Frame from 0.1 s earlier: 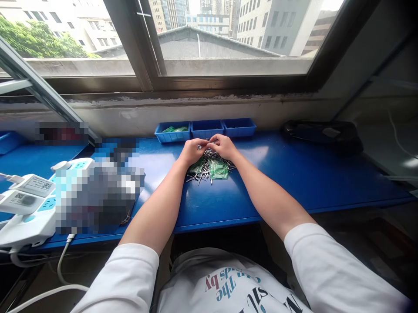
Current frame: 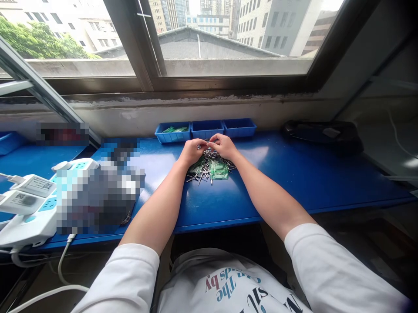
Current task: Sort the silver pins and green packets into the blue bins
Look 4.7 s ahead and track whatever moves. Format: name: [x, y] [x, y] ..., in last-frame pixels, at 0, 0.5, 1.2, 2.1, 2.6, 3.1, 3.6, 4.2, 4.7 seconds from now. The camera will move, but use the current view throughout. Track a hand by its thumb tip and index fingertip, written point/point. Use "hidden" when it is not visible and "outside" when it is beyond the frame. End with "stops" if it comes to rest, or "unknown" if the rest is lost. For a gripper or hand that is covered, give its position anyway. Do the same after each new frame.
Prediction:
silver pin: [208, 143] [209, 142] [213, 134] hidden hidden hidden hidden hidden hidden
left hand: [208, 146]/[209, 146] [206, 143]/[207, 144] [203, 143]/[203, 142] [200, 146]/[200, 146] [201, 147]/[201, 147] [201, 147]/[201, 146] [201, 147]/[201, 146] [206, 145]/[207, 143] [206, 145]/[209, 147]
right hand: [206, 144]/[209, 143] [210, 141]/[212, 147] [217, 136]/[216, 135] [227, 140]/[232, 126] [223, 138]/[223, 132] [210, 153]/[211, 153] [209, 153]/[211, 154] [210, 144]/[211, 148] [207, 145]/[208, 146]

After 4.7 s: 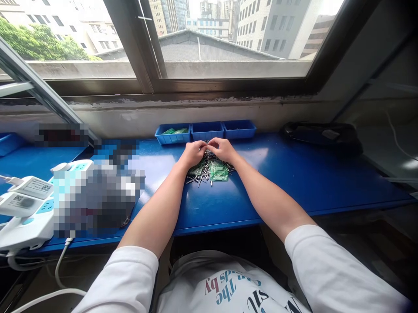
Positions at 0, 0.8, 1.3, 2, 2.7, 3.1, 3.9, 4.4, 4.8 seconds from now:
silver pin: [206, 145] [209, 143] [232, 125] hidden hidden hidden hidden hidden hidden
left hand: [206, 147]/[209, 148] [206, 146]/[208, 147] [200, 146]/[200, 144] [202, 149]/[201, 147] [202, 148]/[201, 146] [210, 150]/[210, 144] [206, 146]/[207, 148] [205, 145]/[206, 148] [203, 141]/[203, 139]
right hand: [207, 147]/[208, 148] [213, 139]/[213, 141] [227, 142]/[229, 128] [209, 153]/[211, 146] [210, 147]/[212, 149] [206, 145]/[211, 143] [209, 144]/[212, 145] [209, 143]/[211, 143] [212, 141]/[212, 141]

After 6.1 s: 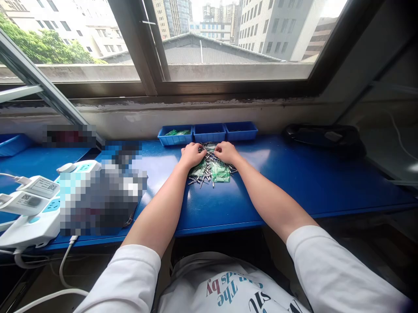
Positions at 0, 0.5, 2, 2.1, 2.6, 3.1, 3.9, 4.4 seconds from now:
silver pin: hidden hidden [209, 145] [209, 145] [227, 129] hidden hidden hidden
right hand: [214, 152]/[215, 154] [212, 155]/[213, 155] [211, 143]/[212, 147] [212, 144]/[212, 147] [226, 139]/[226, 131] [224, 146]/[227, 131] [212, 155]/[213, 155] [211, 153]/[213, 155]

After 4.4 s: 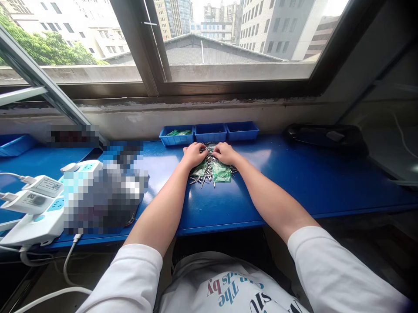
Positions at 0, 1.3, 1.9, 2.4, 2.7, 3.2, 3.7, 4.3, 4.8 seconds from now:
silver pin: hidden [210, 144] [231, 128] hidden hidden hidden hidden hidden hidden
right hand: [212, 153]/[214, 155] [213, 144]/[212, 145] [230, 138]/[232, 128] [226, 143]/[229, 130] [213, 152]/[214, 146] [211, 155]/[212, 155] [212, 151]/[214, 153] [213, 143]/[215, 148] [210, 142]/[215, 154]

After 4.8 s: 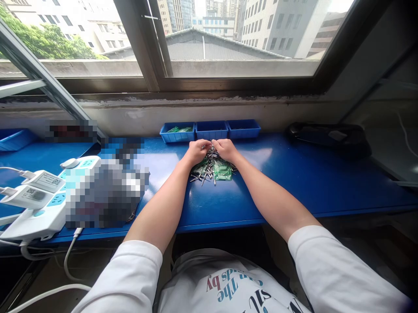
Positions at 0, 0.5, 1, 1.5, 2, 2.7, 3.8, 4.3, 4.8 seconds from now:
silver pin: [212, 143] [211, 143] [226, 127] [237, 123] hidden hidden hidden hidden hidden
left hand: [210, 146]/[213, 147] [210, 144]/[211, 149] [201, 143]/[203, 144] [203, 146]/[204, 147] [204, 147]/[204, 147] [204, 147]/[204, 147] [205, 145]/[205, 144] [212, 145]/[213, 147] [211, 143]/[212, 146]
right hand: [211, 140]/[216, 151] [211, 142]/[213, 146] [222, 139]/[223, 129] [229, 140]/[233, 126] [220, 141]/[221, 125] [221, 137]/[220, 137] [221, 148]/[221, 149] [214, 142]/[218, 150] [216, 141]/[217, 145]

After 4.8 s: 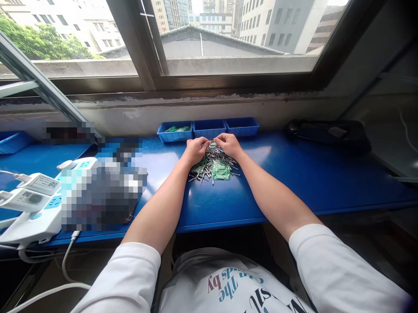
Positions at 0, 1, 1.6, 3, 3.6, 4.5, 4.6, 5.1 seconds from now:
silver pin: hidden hidden hidden [212, 142] [211, 142] [233, 122] hidden hidden
left hand: [209, 142]/[210, 145] [203, 143]/[204, 143] [204, 144]/[204, 144] [209, 144]/[210, 140] [210, 144]/[211, 145] [202, 143]/[201, 143] stops
right hand: [213, 139]/[215, 144] [228, 142]/[234, 125] [222, 152]/[224, 153] [215, 145]/[213, 146] [212, 141]/[215, 147] [229, 136]/[234, 123] [228, 139]/[235, 124] [220, 145]/[220, 148]

